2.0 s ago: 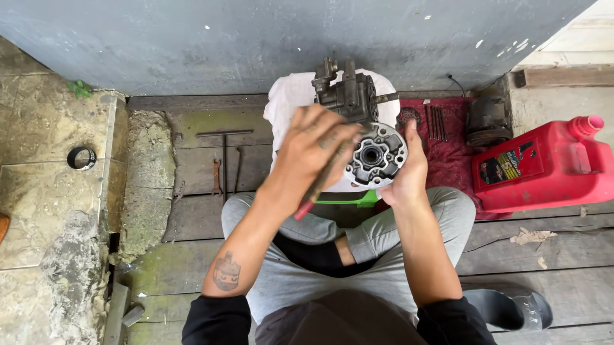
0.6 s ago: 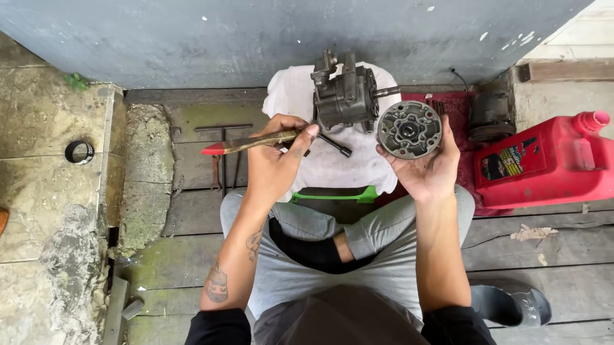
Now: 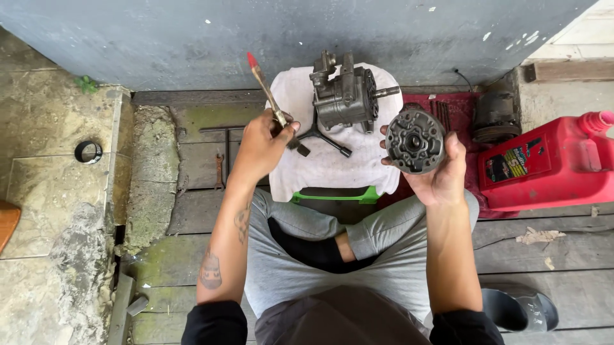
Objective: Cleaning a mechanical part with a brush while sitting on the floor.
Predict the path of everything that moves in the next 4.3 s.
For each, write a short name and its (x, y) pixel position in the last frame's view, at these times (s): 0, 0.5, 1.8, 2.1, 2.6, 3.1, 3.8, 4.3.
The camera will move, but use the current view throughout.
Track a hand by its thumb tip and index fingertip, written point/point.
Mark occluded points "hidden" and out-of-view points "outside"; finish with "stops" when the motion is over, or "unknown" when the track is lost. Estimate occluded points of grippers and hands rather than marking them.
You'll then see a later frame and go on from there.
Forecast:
red-tipped brush: (272, 103) (294, 97) (301, 101) stops
round metal compressor end cover: (414, 140) (409, 149) (383, 145) (373, 136) (375, 151) (362, 162) (351, 144) (358, 146)
left hand: (297, 128)/(293, 128) (302, 117)/(291, 111) (356, 150)/(360, 138) (345, 145)/(348, 132) (348, 156)/(353, 141) (335, 159)/(340, 144) (326, 136)/(331, 116) (334, 155)/(336, 123)
right hand: (460, 130)/(413, 116) (426, 153)/(409, 124) (360, 164)/(397, 117) (381, 154)/(396, 135) (395, 140)/(392, 120) (400, 147)/(386, 135) (379, 154)/(377, 127) (394, 132)/(383, 150)

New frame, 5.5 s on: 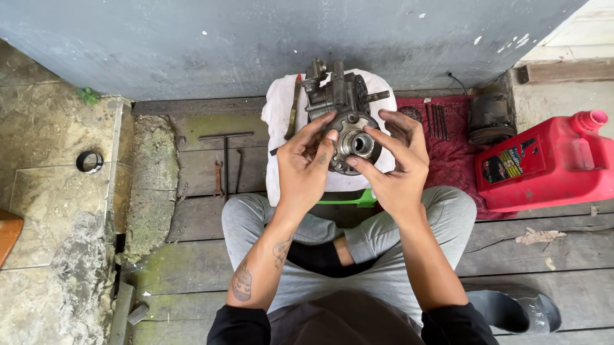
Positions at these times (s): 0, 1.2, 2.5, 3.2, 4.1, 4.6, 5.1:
round metal compressor end cover: (353, 143) (344, 144) (333, 137) (333, 137) (337, 140) (343, 151) (342, 142)
left hand: (333, 134)/(331, 113) (323, 138)/(322, 118) (315, 141)/(305, 126) (312, 145)/(301, 128) (318, 155)/(305, 137) (314, 148)/(309, 130) (341, 152)/(323, 129)
right hand: (343, 155)/(364, 126) (349, 162)/(359, 131) (349, 142)/(336, 129) (350, 143)/(347, 150) (354, 151)/(356, 137) (352, 153)/(354, 153) (326, 176)/(358, 106)

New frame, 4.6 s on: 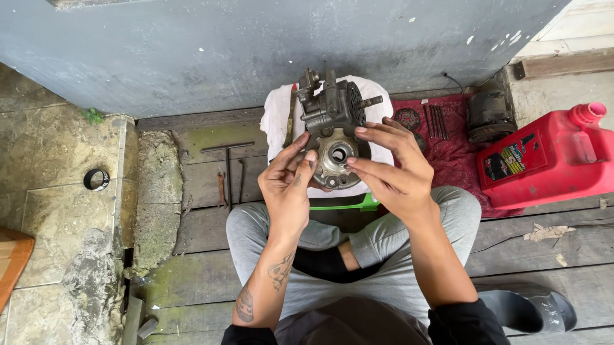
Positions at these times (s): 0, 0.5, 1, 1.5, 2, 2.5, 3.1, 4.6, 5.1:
round metal compressor end cover: (338, 158) (336, 149) (351, 145) (349, 143) (338, 148) (343, 154) (338, 150) (349, 148) (348, 147)
left hand: (310, 156)/(304, 139) (336, 159)/(316, 138) (348, 177)/(342, 149) (314, 152)/(320, 138) (316, 152)/(331, 142) (325, 154)/(333, 138) (320, 154)/(332, 142) (316, 159)/(318, 141) (316, 153)/(319, 135)
right hand: (346, 160)/(347, 160) (323, 183)/(350, 113) (329, 175)/(366, 113) (324, 173)/(376, 113) (320, 184)/(355, 113) (337, 156)/(354, 124) (336, 156)/(353, 110) (348, 158)/(366, 117) (348, 154)/(367, 119)

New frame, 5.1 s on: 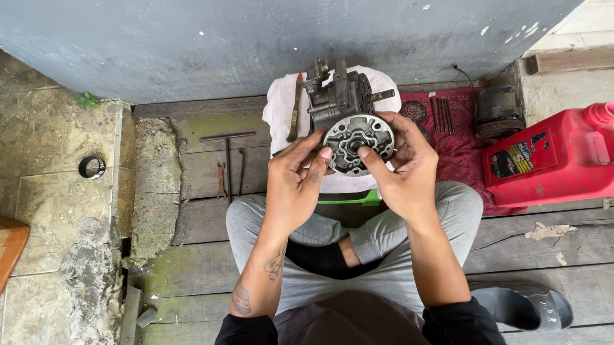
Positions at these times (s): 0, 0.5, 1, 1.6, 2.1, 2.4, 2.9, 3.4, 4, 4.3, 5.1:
left hand: (325, 151)/(328, 131) (328, 156)/(328, 133) (329, 155)/(329, 131) (325, 152)/(325, 130) (325, 153)/(325, 131) (331, 157)/(329, 135) (332, 158)/(332, 133) (336, 160)/(334, 136) (328, 150)/(329, 132) (334, 155)/(334, 135) (316, 150)/(318, 132)
right hand: (358, 151)/(379, 115) (357, 151)/(378, 112) (353, 153)/(374, 109) (357, 146)/(374, 104) (357, 147)/(377, 106) (353, 151)/(377, 107) (361, 147)/(385, 108) (365, 146)/(383, 113) (362, 151)/(375, 103) (362, 153)/(377, 109) (355, 197)/(364, 130)

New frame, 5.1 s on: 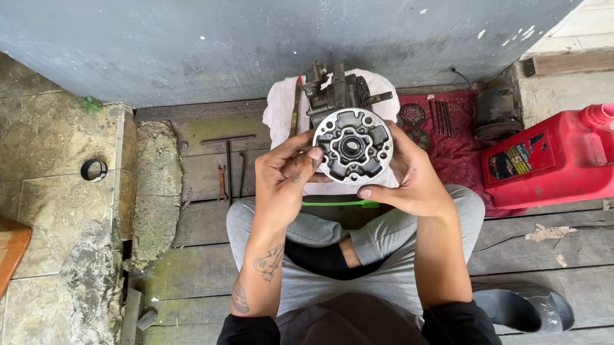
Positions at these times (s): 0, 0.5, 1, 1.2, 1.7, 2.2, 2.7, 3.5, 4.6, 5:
round metal compressor end cover: (352, 146) (360, 145) (363, 151) (362, 150) (359, 144) (408, 144) (500, 114) (480, 142) (460, 157) (473, 162)
left hand: (315, 152)/(317, 134) (322, 148)/(325, 124) (338, 156)/(347, 142) (334, 154)/(340, 139) (338, 145)/(339, 131) (378, 155)/(375, 131) (390, 158)/(392, 141) (380, 168)/(382, 155) (377, 161)/(380, 152) (383, 166)/(388, 155)
right hand: (354, 198)/(363, 132) (365, 162)/(369, 137) (353, 168)/(376, 123) (346, 185)/(377, 115) (338, 176)/(377, 107) (418, 143)/(406, 122) (520, 127)/(510, 100) (466, 157)/(485, 134) (448, 171)/(464, 152) (466, 130)/(479, 115)

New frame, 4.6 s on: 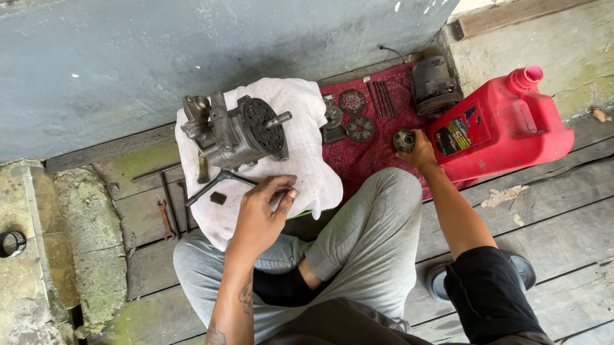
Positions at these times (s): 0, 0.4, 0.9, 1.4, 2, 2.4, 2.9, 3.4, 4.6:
red-tipped brush: (202, 163) (202, 163) (202, 163) (202, 163) (202, 163) (202, 163) (202, 163) (202, 163) (207, 128)
round metal compressor end cover: (405, 141) (404, 158) stops
thin perforated valve plate: (262, 126) (262, 126) (262, 126) (261, 131) (269, 127) (280, 120) (316, 129) (274, 173) (275, 163)
left hand: (293, 193)/(296, 182) (300, 198)/(303, 185) (245, 193)/(238, 172) (238, 171)/(199, 125) (244, 169)/(212, 127) (242, 167)/(207, 126) (241, 192)/(203, 158) (246, 190)/(235, 176) (218, 141)/(201, 143)
right hand: (398, 155)/(410, 132) (397, 121)/(407, 102) (279, 155)/(279, 101) (257, 169)/(238, 105) (271, 162)/(254, 99) (276, 159)/(259, 93) (342, 145)/(298, 101) (306, 164)/(256, 167) (297, 180)/(282, 133)

